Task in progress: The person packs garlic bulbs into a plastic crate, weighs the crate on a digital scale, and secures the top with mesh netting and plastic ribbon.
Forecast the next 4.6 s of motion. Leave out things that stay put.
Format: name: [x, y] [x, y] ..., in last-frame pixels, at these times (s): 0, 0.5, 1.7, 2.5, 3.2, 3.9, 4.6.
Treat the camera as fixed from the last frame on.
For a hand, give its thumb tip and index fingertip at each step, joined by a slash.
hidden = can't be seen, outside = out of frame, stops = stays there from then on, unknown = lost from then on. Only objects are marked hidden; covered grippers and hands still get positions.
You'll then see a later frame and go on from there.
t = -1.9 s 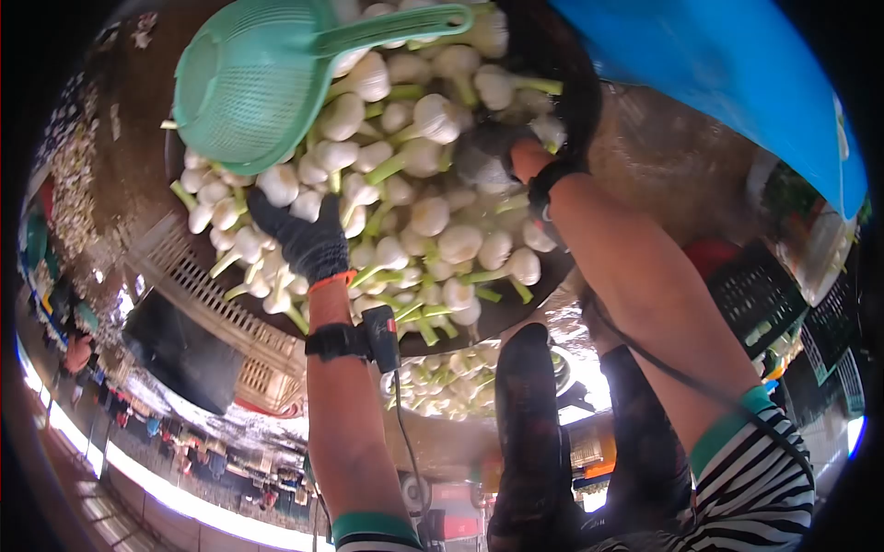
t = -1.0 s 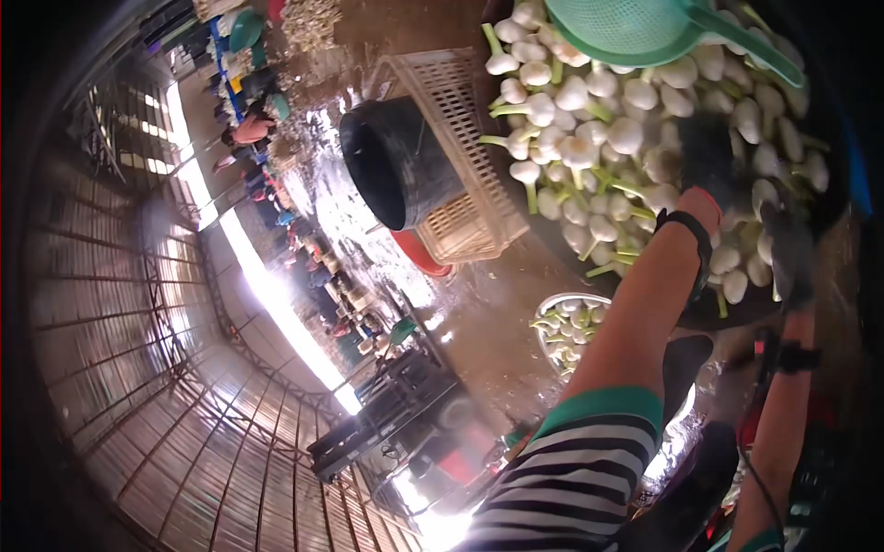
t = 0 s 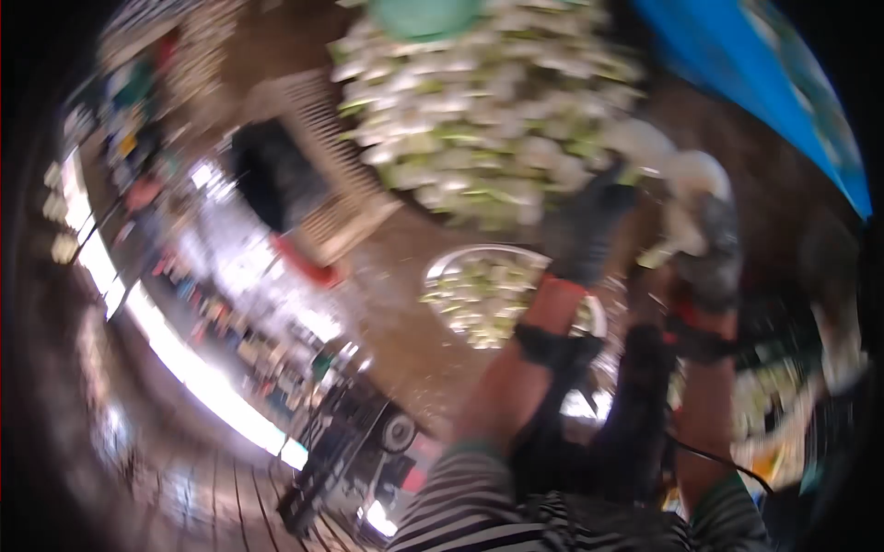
handful of garlic bulbs: [670, 186] [764, 442] hidden hidden hidden hidden hidden
handful of garlic bulbs: hidden hidden hidden hidden [521, 182] [467, 195] [460, 219]
left hand: [623, 195]/[613, 162] [756, 427]/[767, 420] [495, 148]/[491, 140] [536, 116]/[550, 110] [513, 161]/[512, 144] [442, 194]/[470, 166] [434, 225]/[455, 199]
right hand: [699, 228]/[712, 190] [745, 459]/[760, 449] [575, 11]/outside [583, 71]/[591, 59] [593, 42]/[574, 16] [476, 168]/[462, 154] [447, 202]/[418, 176]

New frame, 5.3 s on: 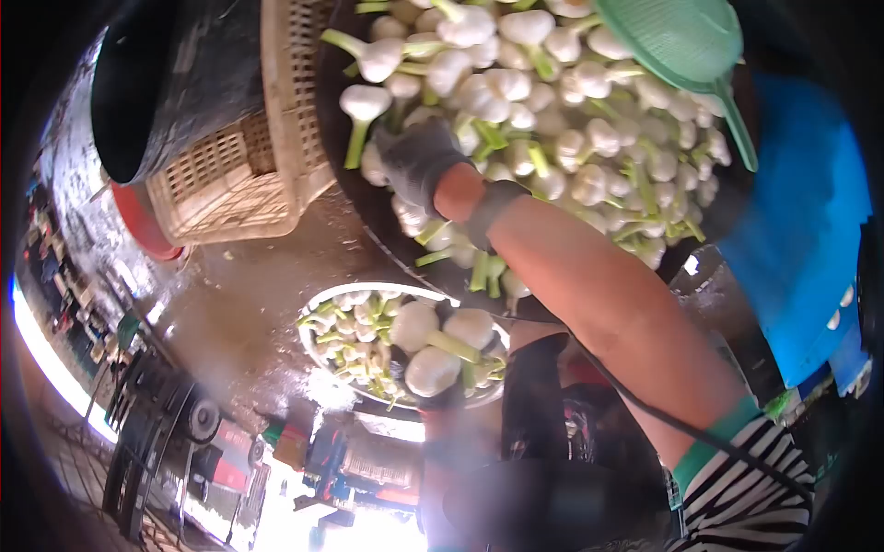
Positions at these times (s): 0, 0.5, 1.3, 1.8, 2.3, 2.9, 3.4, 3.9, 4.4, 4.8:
handful of garlic bulbs: [439, 345] [554, 306] [646, 240] [650, 207] [715, 285] [699, 466] [633, 500] [641, 487] [621, 503] [624, 491]
left hand: [412, 350]/[416, 327] [513, 292]/[534, 257] [648, 195]/[651, 195] [654, 194]/[652, 195] [711, 269]/[695, 235] [706, 463]/[709, 442] [639, 493]/[638, 483] [655, 485]/[655, 471] [627, 503]/[632, 488] [640, 486]/[639, 476]
right hand: [399, 167]/[390, 137] [706, 208]/[716, 199] [661, 204]/[667, 194] [654, 210]/[660, 199] [714, 307]/[736, 286] [683, 476]/[701, 475] [626, 508]/[635, 506] [637, 487]/[638, 483] [631, 512]/[634, 502] [636, 500]/[638, 502]

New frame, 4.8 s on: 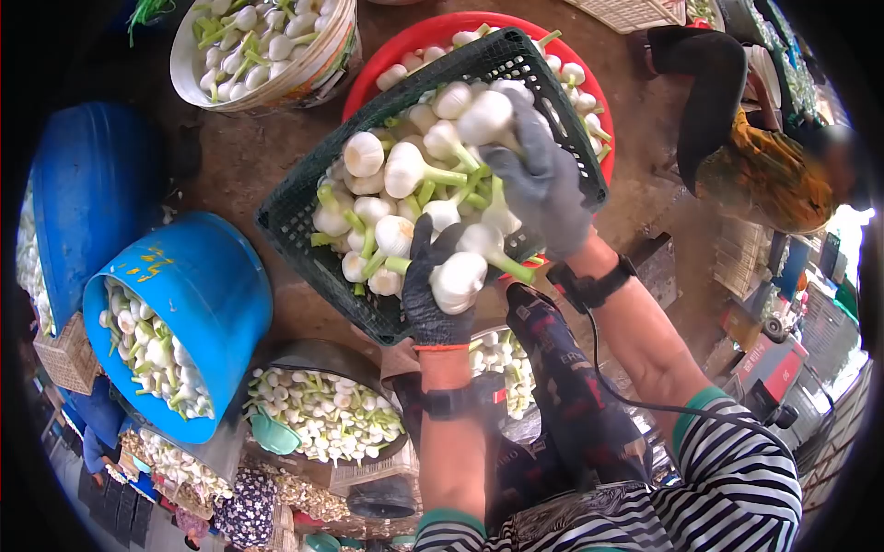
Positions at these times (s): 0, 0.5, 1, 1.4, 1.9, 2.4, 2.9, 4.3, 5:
handful of garlic bulbs: [461, 265] [451, 288] [494, 239] [459, 199] [452, 200] hidden hidden hidden hidden
white garlic bulb with stalk: hidden hidden hidden hidden hidden hidden hidden [343, 406] [319, 410]
left hand: [421, 251]/[427, 216] [411, 276]/[417, 234] [484, 220]/[474, 212] [506, 165]/[483, 173] [496, 154]/[474, 158] [334, 291]/[314, 279] [333, 197]/[328, 197] [330, 406]/[340, 400] [306, 403]/[290, 379]
right hand: [488, 153]/[508, 99] [478, 271]/[469, 226] [562, 223]/[564, 192] [574, 170]/[580, 168] [562, 180]/[560, 157] [401, 272]/[395, 235] [407, 259]/[378, 238] [318, 372]/[308, 371] [292, 396]/[291, 385]

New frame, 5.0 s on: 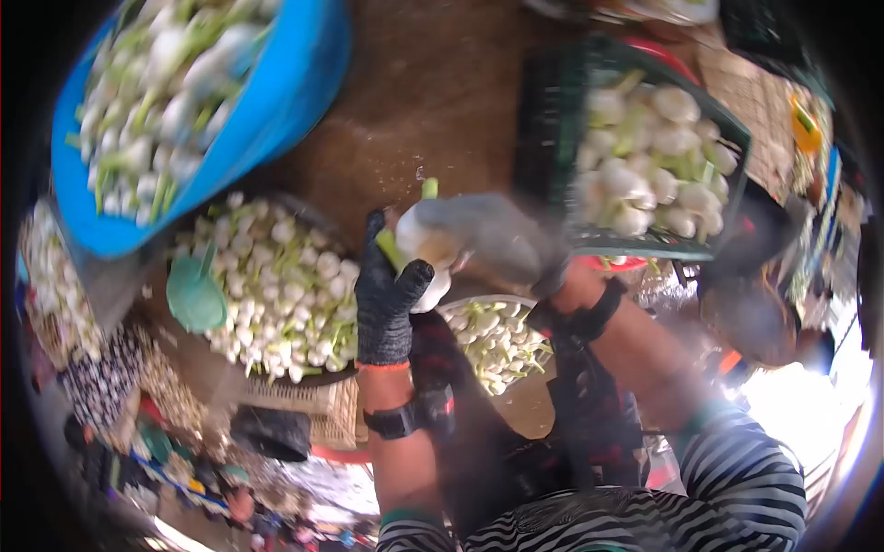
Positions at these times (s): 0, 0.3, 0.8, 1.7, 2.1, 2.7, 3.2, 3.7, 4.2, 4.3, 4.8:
dark green plastic crate: [638, 155] [638, 155] [638, 155] [638, 155] [638, 155] [638, 155] [638, 155] [634, 154] [643, 160] [633, 154] [603, 137]
large garlic bulb with stalk: [427, 232] [641, 224] [626, 136] [669, 125] [683, 172] [682, 137] [682, 137] [682, 137] hidden hidden hidden
white garlic bulb with stalk: [427, 287] [575, 272] [578, 254] [576, 244] [643, 223] [667, 208] hidden hidden hidden hidden hidden
left hand: [426, 264]/[386, 216] [561, 216]/[554, 205] [571, 208]/[564, 204] [566, 201]/[561, 195] [653, 200]/[637, 170] [627, 156]/[627, 157] [563, 120]/[544, 101] [597, 150]/[569, 125] [560, 139]/[555, 143] [554, 137]/[543, 138] [557, 127]/[541, 129]
right hand: [439, 238]/[421, 222] [674, 221]/[633, 221] [665, 130]/[638, 125] [710, 145]/[685, 141] [713, 183]/[698, 184] [702, 212]/[708, 167] [674, 118]/[664, 124] [671, 129]/[676, 101] [754, 214]/[758, 208] [748, 202]/[744, 198] [734, 194]/[726, 189]

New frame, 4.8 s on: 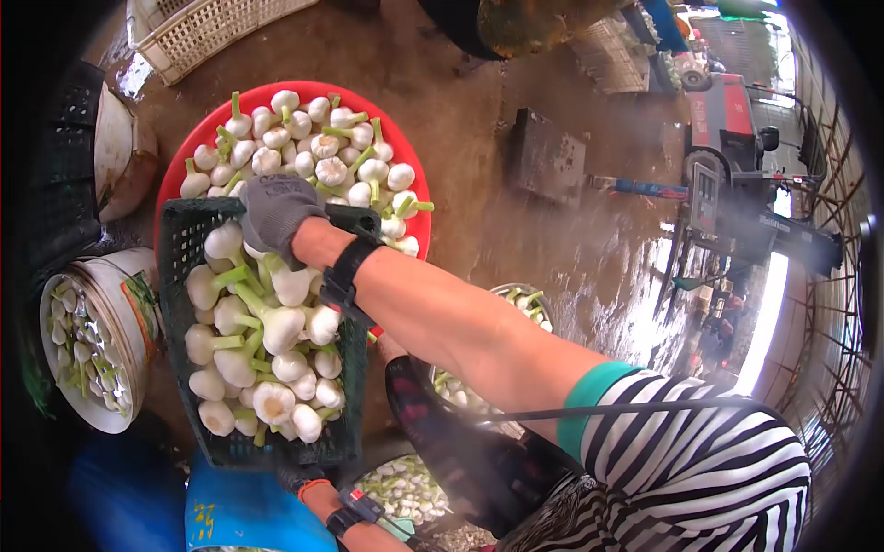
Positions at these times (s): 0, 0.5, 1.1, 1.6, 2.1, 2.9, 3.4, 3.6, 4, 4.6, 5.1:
dark green plastic crate: [265, 331] [271, 309] [260, 317] stops
left hand: [273, 445]/[276, 433] [318, 438]/[310, 447] [488, 279]/[480, 275] [491, 254]/[488, 254] [496, 237]/[489, 236] [491, 274]/[481, 267] [459, 270]/[455, 267] [423, 244]/[414, 241] [407, 237]/[396, 240] [480, 203]/[459, 198] [448, 227]/[448, 225]
right hand: [254, 215]/[257, 211] [421, 173]/[418, 148] [524, 144]/[532, 133] [574, 173]/[580, 170] [592, 216]/[595, 222] [579, 244]/[573, 252] [517, 156]/[495, 163] [491, 173]/[471, 186] [477, 178]/[459, 192] [460, 187]/[443, 195] [479, 203]/[464, 202]

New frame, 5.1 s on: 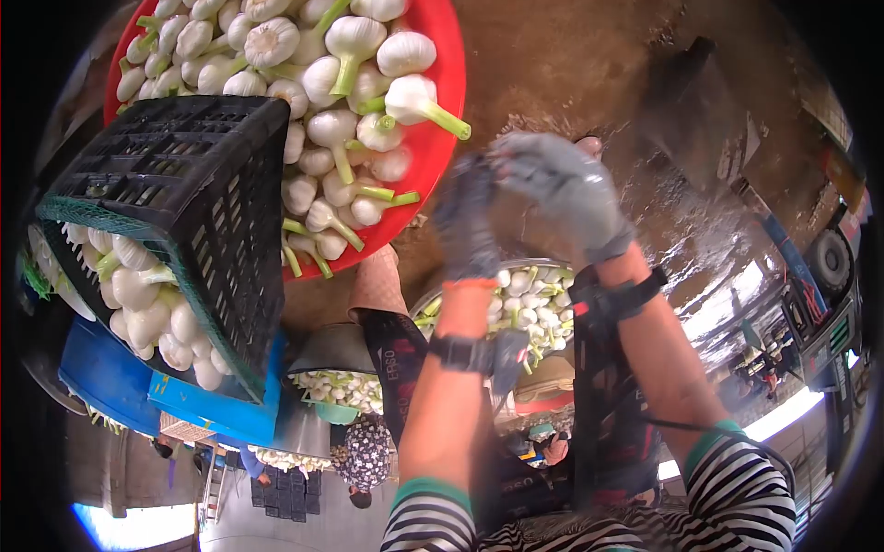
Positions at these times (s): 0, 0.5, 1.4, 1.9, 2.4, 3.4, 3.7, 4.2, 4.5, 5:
dark green plastic crate: [166, 251] [166, 251] [166, 251] [177, 267] [320, 378] [777, 219] [758, 182] [761, 190] stops
left hand: [478, 168]/[485, 161] [363, 149]/[378, 144] [188, 436]/[182, 418] [219, 352]/[216, 337] [223, 455]/[203, 428] [820, 146]/[815, 127] [802, 125]/[796, 108] [824, 170]/[817, 161] [825, 197]/[821, 184] [844, 238]/[840, 225]
right hand: [542, 163]/[516, 142] [378, 132]/[385, 134] [64, 275]/[79, 200] [81, 234]/[90, 211] [669, 415]/[665, 382] [734, 304]/[732, 306] [712, 262]/[706, 259] [689, 376]/[674, 371] [588, 470]/[576, 460] [628, 462]/[619, 455]

